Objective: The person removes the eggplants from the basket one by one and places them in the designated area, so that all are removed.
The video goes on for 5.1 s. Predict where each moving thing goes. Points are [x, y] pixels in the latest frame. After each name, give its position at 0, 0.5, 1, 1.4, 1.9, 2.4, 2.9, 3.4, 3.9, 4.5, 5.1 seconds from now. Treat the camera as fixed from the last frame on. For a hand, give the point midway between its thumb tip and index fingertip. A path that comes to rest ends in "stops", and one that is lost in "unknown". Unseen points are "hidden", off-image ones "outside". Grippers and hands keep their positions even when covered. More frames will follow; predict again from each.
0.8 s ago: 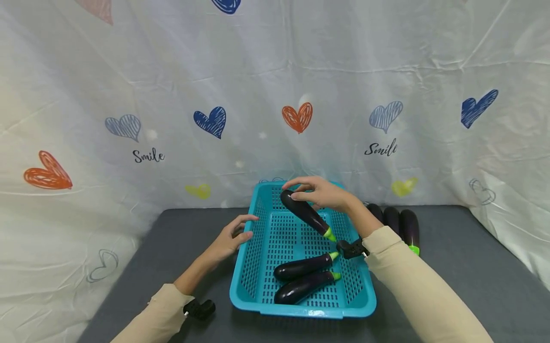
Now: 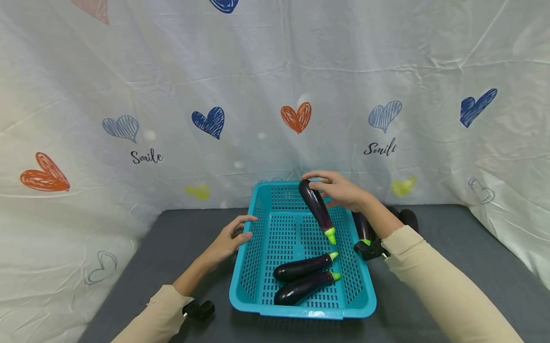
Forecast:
purple eggplant with green stem: [317, 208] [323, 208] [330, 210] [337, 208] [348, 210] [357, 207] [369, 204] [391, 212] [412, 220] [428, 229] [427, 235]
right hand: [305, 181] [314, 179] [325, 189] [336, 187] [348, 188] [361, 188] [374, 185] [394, 191] [414, 199] [428, 211] [428, 219]

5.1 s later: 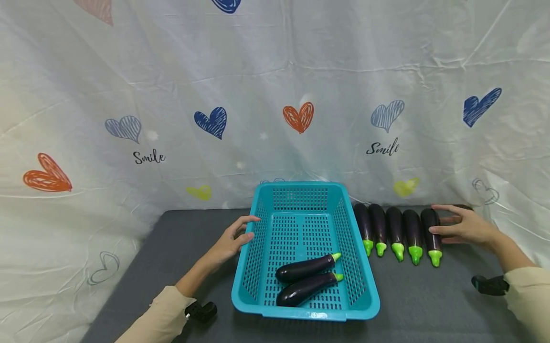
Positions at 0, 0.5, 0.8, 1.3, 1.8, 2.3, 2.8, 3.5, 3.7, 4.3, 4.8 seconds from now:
right hand: [431, 219] [429, 220] [429, 220] [438, 203] [410, 186] [357, 181] [324, 201] [306, 238] [302, 247] [293, 259] [287, 269]

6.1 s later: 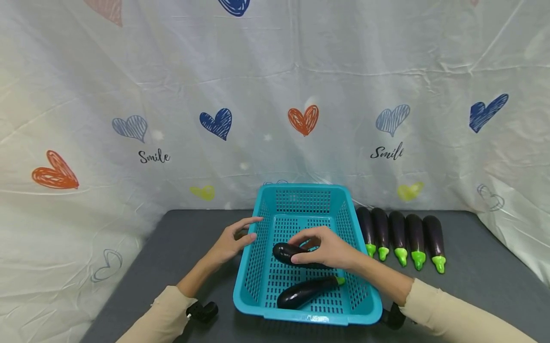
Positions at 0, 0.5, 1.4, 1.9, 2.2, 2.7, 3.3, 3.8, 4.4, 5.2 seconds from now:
purple eggplant with green stem: [304, 258] [311, 246] [334, 219] [349, 215] [363, 212] [380, 208] [403, 217] [422, 231] [441, 244] [468, 244]
right hand: [289, 252] [296, 239] [323, 205] [341, 198] [356, 194] [375, 189] [400, 196] [420, 208] [440, 211] [462, 217]

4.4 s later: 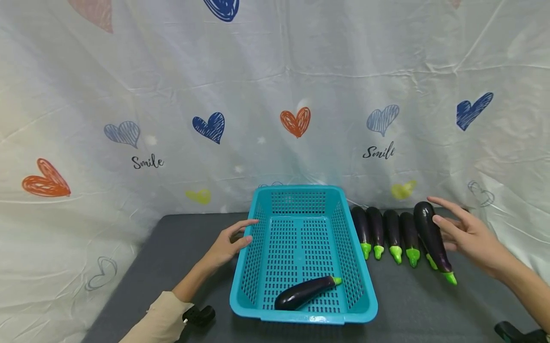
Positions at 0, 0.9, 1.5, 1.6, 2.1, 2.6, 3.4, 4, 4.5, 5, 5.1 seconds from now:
purple eggplant with green stem: [433, 240] [459, 239] [456, 238] [455, 239] [452, 238] [450, 238] [459, 240] stops
right hand: [431, 208] [453, 213] [449, 216] [448, 218] [446, 219] [445, 219] [454, 198] [418, 198] [390, 205] [362, 214] [357, 216]

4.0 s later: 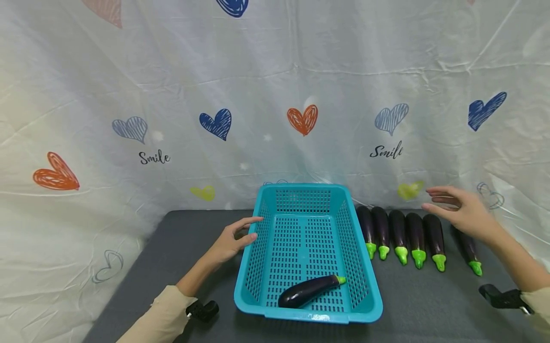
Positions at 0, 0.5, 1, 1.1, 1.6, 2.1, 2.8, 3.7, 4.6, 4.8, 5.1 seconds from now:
purple eggplant with green stem: [309, 291] [309, 291] [309, 291] [309, 291] [309, 291] [309, 291] [309, 291] [309, 291] [306, 290] [303, 285] [301, 282]
right hand: [425, 199] [396, 206] [368, 214] [363, 216] [343, 229] [330, 244] [310, 263] [288, 285] [285, 295] [283, 288] [283, 281]

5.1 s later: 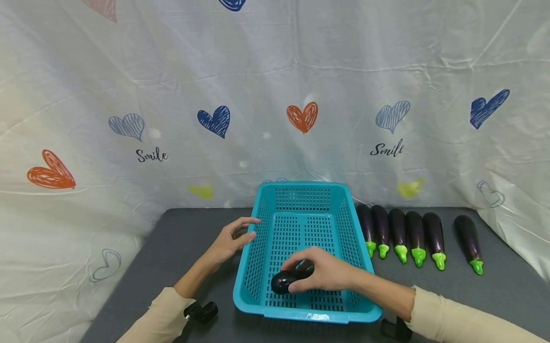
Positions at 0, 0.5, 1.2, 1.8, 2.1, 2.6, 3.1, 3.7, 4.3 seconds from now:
purple eggplant with green stem: [301, 281] [304, 276] [310, 260] [316, 255] [320, 253] [340, 240] [361, 237] [386, 234] [433, 228]
right hand: [282, 280] [283, 261] [294, 227] [308, 222] [315, 225] [340, 215] [361, 213] [388, 211] [436, 205]

